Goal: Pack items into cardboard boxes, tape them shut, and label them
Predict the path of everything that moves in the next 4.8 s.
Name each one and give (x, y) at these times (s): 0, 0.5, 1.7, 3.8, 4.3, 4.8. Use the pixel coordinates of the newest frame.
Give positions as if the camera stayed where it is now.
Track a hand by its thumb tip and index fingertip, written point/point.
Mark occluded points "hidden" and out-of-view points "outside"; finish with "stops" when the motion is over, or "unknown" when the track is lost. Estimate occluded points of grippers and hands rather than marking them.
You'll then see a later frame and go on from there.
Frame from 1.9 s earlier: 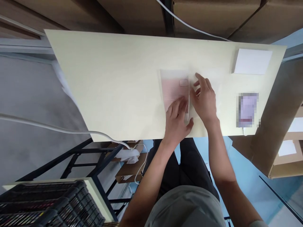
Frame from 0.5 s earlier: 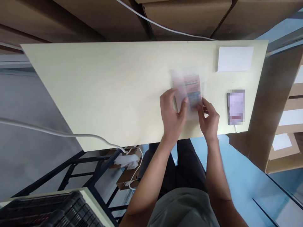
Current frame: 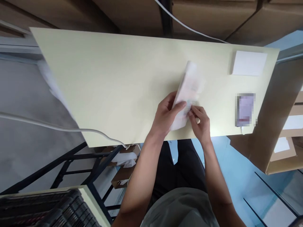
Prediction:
pink book in translucent wrap: (187, 96) (84, 92) (72, 86) stops
left hand: (186, 100)/(184, 95) (75, 101)/(83, 93) unknown
right hand: (190, 112)/(187, 105) (100, 101)/(108, 103) outside outside unknown

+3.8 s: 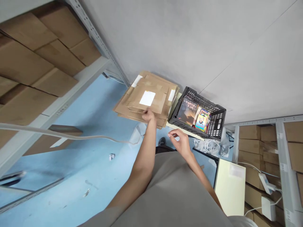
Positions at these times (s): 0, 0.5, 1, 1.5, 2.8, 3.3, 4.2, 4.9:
small cardboard box with white label: (149, 97) (194, 78) (247, 160) (251, 203) (252, 217) (252, 218) (243, 213) (249, 214)
left hand: (150, 106)/(148, 109) (178, 101)/(176, 98) (225, 143)/(225, 142) (245, 181)/(248, 179) (250, 198)/(252, 199) (251, 211)/(249, 208) (246, 208)/(247, 200) (251, 210)/(249, 204)
right hand: (169, 134)/(168, 136) (210, 133)/(207, 132) (261, 189)/(266, 189) outside outside outside/(246, 226) (245, 226)/outside (255, 222)/(250, 216)

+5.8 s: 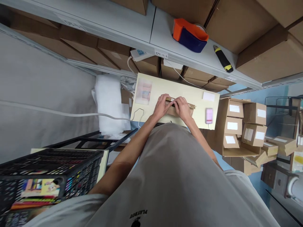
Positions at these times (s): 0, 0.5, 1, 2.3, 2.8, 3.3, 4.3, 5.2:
small cardboard box with white label: (177, 107) (176, 103) (177, 107) (182, 106) (177, 108) (166, 110) (176, 113) (182, 106)
left hand: (173, 101)/(171, 98) (174, 99)/(173, 99) (171, 96)/(171, 98) (130, 87)/(125, 87) (117, 87)/(113, 86) unknown
right hand: (174, 101)/(171, 103) (174, 97)/(171, 98) (180, 101)/(179, 101) (192, 100)/(190, 101) (189, 104)/(187, 104) (180, 106)/(179, 108) (184, 117)/(189, 110) (192, 106)/(195, 99)

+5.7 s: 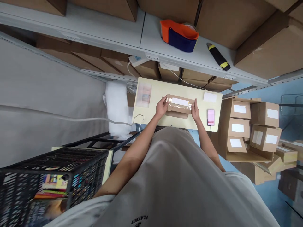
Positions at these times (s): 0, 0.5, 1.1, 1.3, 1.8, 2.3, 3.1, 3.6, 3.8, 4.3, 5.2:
orange and blue tape dispenser: (179, 35) (179, 35) (179, 36) (179, 34) (170, 87) (173, 102) (186, 106) (190, 114) (189, 109) (185, 106) (185, 107)
left hand: (169, 99)/(167, 95) (169, 102)/(168, 98) (172, 53)/(176, 52) (167, 64)/(172, 62) (164, 102)/(163, 100) (161, 100)/(159, 89) (170, 110)/(168, 109) (154, 103)/(153, 105) (155, 101)/(155, 102) (159, 103)/(158, 104) (167, 101)/(165, 102)
right hand: (193, 103)/(195, 99) (191, 104)/(191, 101) (181, 48)/(185, 33) (179, 41)/(183, 33) (165, 100)/(167, 94) (169, 112)/(170, 104) (184, 116)/(182, 111) (188, 121)/(195, 119) (188, 114)/(194, 113) (182, 112)/(188, 110) (181, 111)/(190, 110)

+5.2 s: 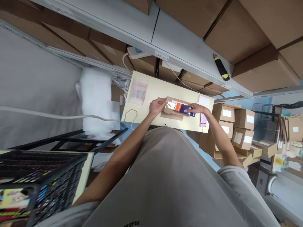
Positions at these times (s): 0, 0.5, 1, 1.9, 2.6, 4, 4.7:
small cardboard box with white label: (174, 108) (174, 108) (174, 108) (174, 108) (174, 108) (168, 109) (172, 104)
orange and blue tape dispenser: (185, 109) (206, 114) (206, 113) (198, 113) (196, 48) stops
left hand: (166, 102)/(164, 103) (167, 104)/(164, 104) (165, 104)/(163, 104) (160, 105)/(158, 105) (197, 66)/(201, 59) (158, 102)/(155, 102) (155, 104)/(157, 100)
right hand: (183, 113)/(189, 113) (203, 117)/(208, 118) (202, 117)/(207, 116) (193, 115)/(195, 115) (198, 61)/(199, 53) (182, 109)/(183, 105) (187, 111)/(185, 109)

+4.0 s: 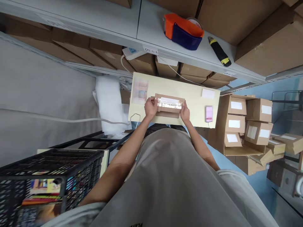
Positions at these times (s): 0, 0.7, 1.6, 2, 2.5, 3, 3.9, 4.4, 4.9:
small cardboard box with white label: (169, 105) (171, 100) (172, 102) (173, 96) (174, 100) (171, 101) (175, 101) stops
left hand: (158, 99)/(155, 100) (154, 102)/(155, 97) (156, 98)/(158, 94) (155, 103)/(156, 97) (160, 103)/(163, 96) (164, 111)/(165, 109) (163, 109)/(166, 109) (159, 106)/(162, 104) (141, 95)/(135, 91)
right hand: (183, 104)/(185, 100) (187, 105)/(185, 104) (189, 102)/(186, 102) (191, 106)/(188, 105) (188, 103)/(185, 102) (180, 102)/(180, 94) (192, 108)/(192, 102) (187, 109)/(189, 105) (181, 113)/(185, 109)

